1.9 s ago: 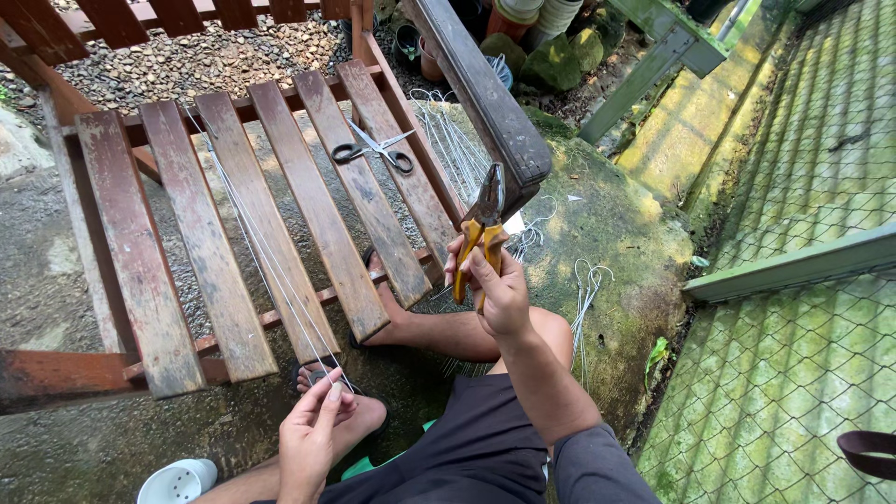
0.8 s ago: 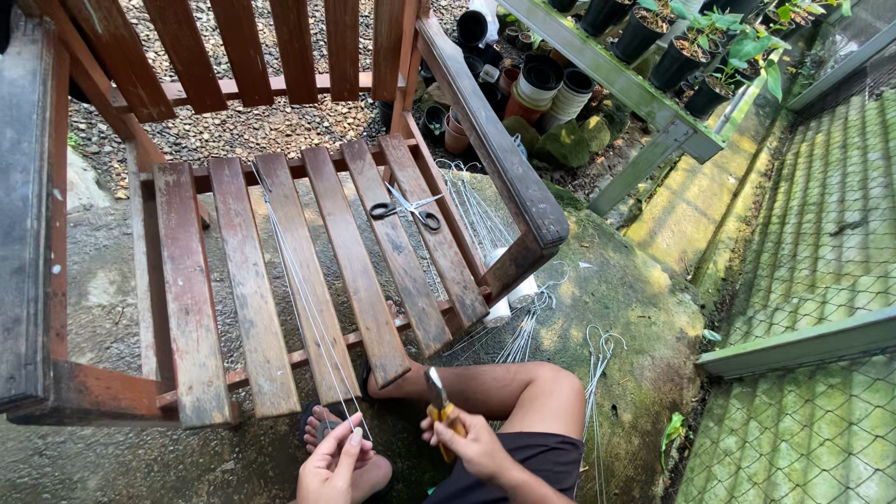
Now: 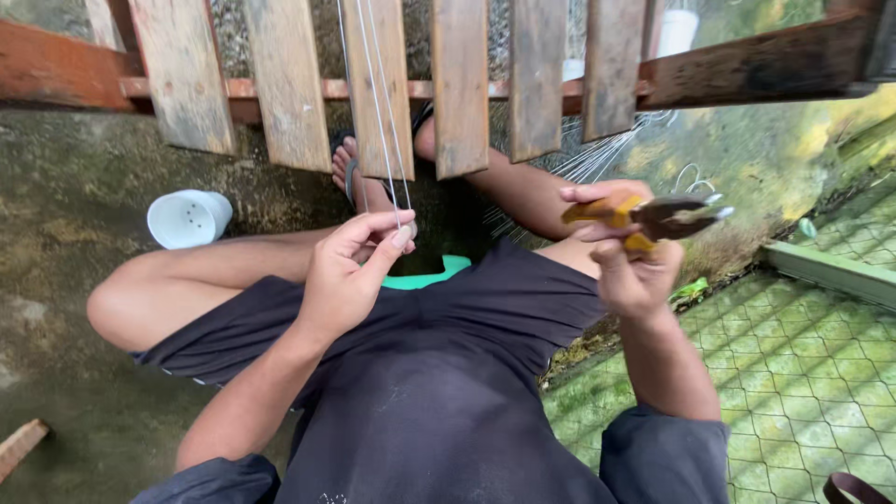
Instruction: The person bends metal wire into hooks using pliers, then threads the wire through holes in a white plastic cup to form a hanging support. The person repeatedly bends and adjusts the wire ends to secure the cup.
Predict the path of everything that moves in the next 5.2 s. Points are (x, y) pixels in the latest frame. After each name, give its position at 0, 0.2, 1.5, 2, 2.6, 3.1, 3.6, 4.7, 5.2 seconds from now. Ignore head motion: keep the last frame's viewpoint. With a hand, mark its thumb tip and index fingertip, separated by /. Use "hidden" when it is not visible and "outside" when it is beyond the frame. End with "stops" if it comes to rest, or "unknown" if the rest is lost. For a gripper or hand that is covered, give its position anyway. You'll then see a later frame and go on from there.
yellow-handled pliers: (637, 218) (564, 230) (497, 246) (494, 245) (492, 244) (488, 250) (483, 248) stops
three-strand wire hanger with hook: (375, 91) (390, 132) (416, 155) (418, 172) (418, 172) (417, 171) (413, 166) stops
left hand: (400, 239)/(408, 217) (407, 245)/(412, 224) (430, 241)/(435, 215) (425, 235)/(433, 213) (426, 236)/(434, 215) (422, 236)/(432, 224) (419, 236)/(429, 226) (418, 239)/(427, 228) (418, 240)/(424, 233)
right hand: (588, 236)/(576, 236) (548, 256)/(552, 255) (512, 257)/(517, 233) (516, 252)/(512, 227) (516, 244)/(513, 220) (510, 252)/(517, 234) (505, 252)/(504, 228) (502, 255)/(499, 230) (508, 252)/(509, 232)

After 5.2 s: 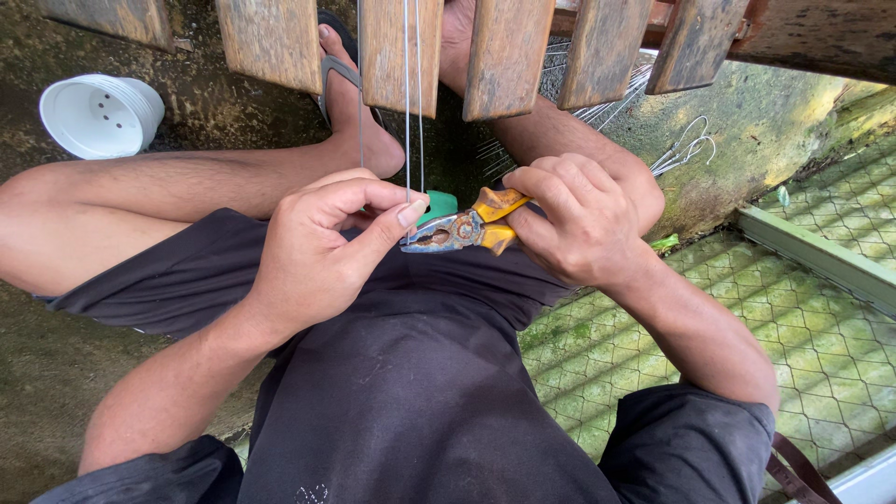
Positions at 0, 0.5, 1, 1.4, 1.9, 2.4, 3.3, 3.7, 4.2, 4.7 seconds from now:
yellow-handled pliers: (483, 225) (487, 221) (495, 218) (496, 216) (592, 164) (614, 110) (484, 255) (487, 250) (481, 247) (482, 237)
three-strand wire hanger with hook: (412, 101) (420, 100) (432, 96) (427, 94) (396, 88) (385, 77) (410, 105) (411, 105) (416, 103) (418, 96)
left hand: (411, 211)/(420, 202) (420, 210)/(428, 201) (425, 210)/(433, 201) (423, 208)/(431, 202) (392, 205)/(412, 188) (386, 208)/(406, 193) (408, 210)/(419, 193) stops
right hand: (515, 230)/(523, 209) (519, 220)/(518, 198) (514, 188)/(523, 200) (517, 183)/(529, 205) (580, 171)/(586, 167) (594, 138)/(604, 143) (501, 280)/(485, 287) (496, 282)/(504, 288) (484, 280)/(515, 273) (481, 266)/(501, 248)

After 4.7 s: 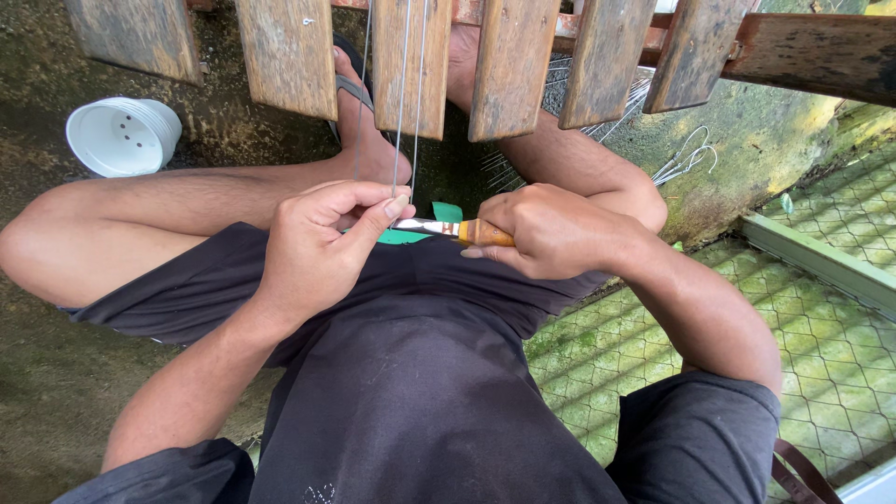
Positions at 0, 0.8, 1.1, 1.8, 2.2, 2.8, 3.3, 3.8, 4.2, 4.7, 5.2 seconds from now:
yellow-handled pliers: (470, 232) (611, 155) (722, 4) (773, 29) stops
three-strand wire hanger with hook: (402, 98) (357, 93) (345, 46) (348, 9) outside outside outside outside outside outside outside
left hand: (394, 206)/(404, 192) (349, 243)/(366, 226) (356, 261)/(368, 242) (367, 228)/(380, 213) (361, 234)/(368, 218) (363, 251)/(368, 235) (364, 205)/(380, 185) (367, 172)/(383, 155) (371, 168)/(388, 150) (352, 164)/(311, 97) unknown
right hand: (471, 262)/(491, 244) (586, 184)/(595, 172) (666, 30)/(715, 36) (466, 212)/(451, 186) (400, 192)/(366, 166) (390, 205)/(377, 179) (478, 182)/(472, 151) (461, 149)/(450, 119) (457, 147)/(446, 117) (460, 135)/(446, 109) (527, 134)/(501, 90)

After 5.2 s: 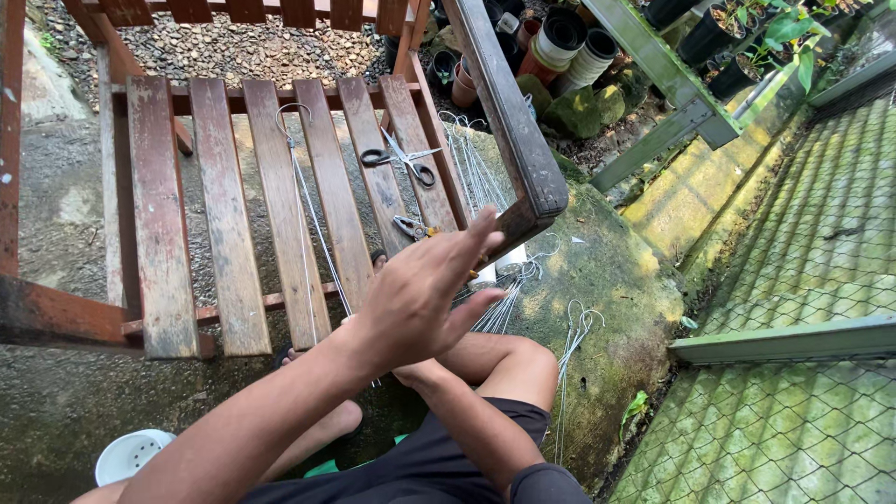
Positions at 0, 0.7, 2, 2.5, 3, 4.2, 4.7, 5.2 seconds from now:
three-strand wire hanger with hook: (314, 231) (317, 229) (312, 194) (321, 199) (318, 214) (303, 229) (302, 232) (309, 241)
left hand: (504, 298)/(483, 212) (384, 373)/(387, 358) (328, 392)/(322, 366) (324, 397)/(319, 374) (330, 397)/(323, 374) (479, 363)/(470, 281) (470, 380)/(460, 294) (336, 381)/(324, 359)
right hand: (360, 310)/(349, 301) (350, 332)/(340, 324) (365, 348)/(356, 336) (364, 347)/(356, 332) (362, 351)/(355, 338) (342, 331)/(338, 320) (339, 335)/(337, 319) (339, 342)/(332, 330)

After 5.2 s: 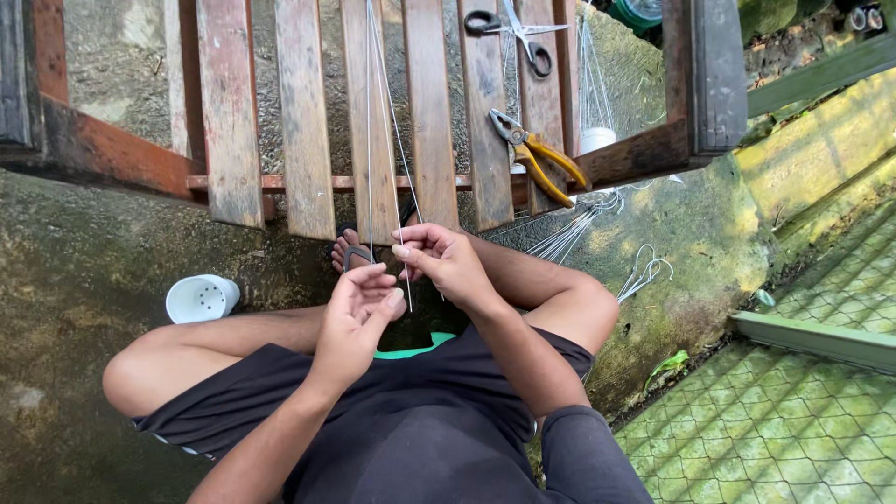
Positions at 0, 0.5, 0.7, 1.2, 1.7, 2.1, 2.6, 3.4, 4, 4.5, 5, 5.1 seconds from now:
three-strand wire hanger with hook: (386, 126) (383, 102) (383, 105) (377, 112) (383, 133) (400, 169) (397, 125) (381, 105) (373, 110) (372, 121) (372, 114) (373, 110)
left hand: (395, 296)/(385, 268) (396, 290)/(397, 279) (388, 292)/(389, 280) (385, 292)/(388, 278) (390, 293)/(395, 275) (392, 283)/(399, 265) (393, 281)/(402, 260) (394, 279)/(397, 255) (384, 280)/(389, 256) (376, 279)/(386, 258) stops
right hand: (402, 251)/(396, 236) (400, 253)/(394, 238) (418, 255)/(412, 242) (572, 203)/(629, 148) (569, 215)/(565, 197) (386, 289)/(377, 285) (390, 273)/(381, 271) (417, 267)/(404, 267) (553, 240)/(588, 197) (542, 251)/(547, 189) outside/(888, 205) (756, 248)/(794, 212)

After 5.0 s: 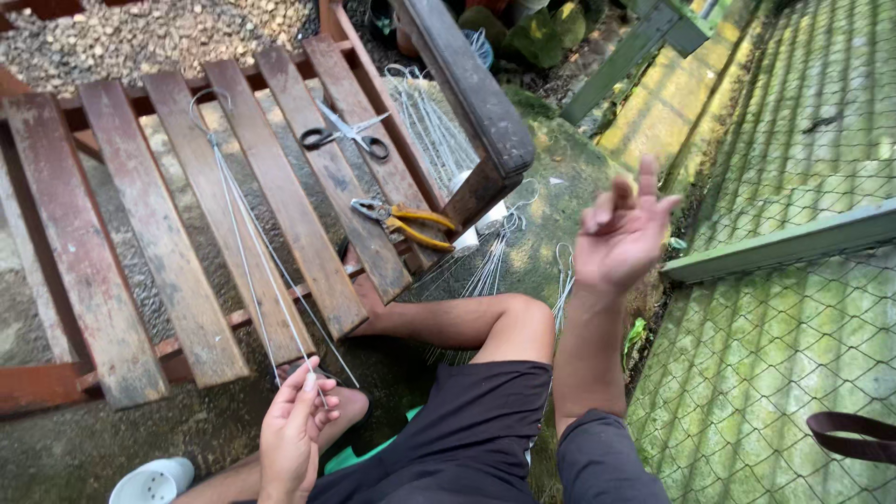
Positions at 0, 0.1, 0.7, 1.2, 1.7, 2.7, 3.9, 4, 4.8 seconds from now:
yellow-handled pliers: (395, 220) (395, 220) (395, 220) (395, 220) (395, 220) (394, 215) (404, 381) stops
three-strand wire hanger with hook: (252, 238) (251, 235) (254, 243) (254, 241) (256, 238) (256, 242) (308, 326) (308, 327) (313, 343)
left hand: (306, 384)/(315, 362) (309, 383)/(317, 361) (306, 378)/(315, 358) (308, 381)/(316, 358) (311, 375)/(320, 353) (312, 366)/(319, 345) (328, 372)/(331, 349) (329, 372)/(330, 348) (326, 382)/(324, 351)
right hand: (685, 194)/(653, 149) (583, 218)/(595, 180) (410, 289)/(439, 234) (494, 294)/(603, 264) (429, 287)/(448, 240) (389, 230)/(396, 185) (415, 395)/(403, 388) (413, 394)/(399, 388) (409, 388)/(396, 382)

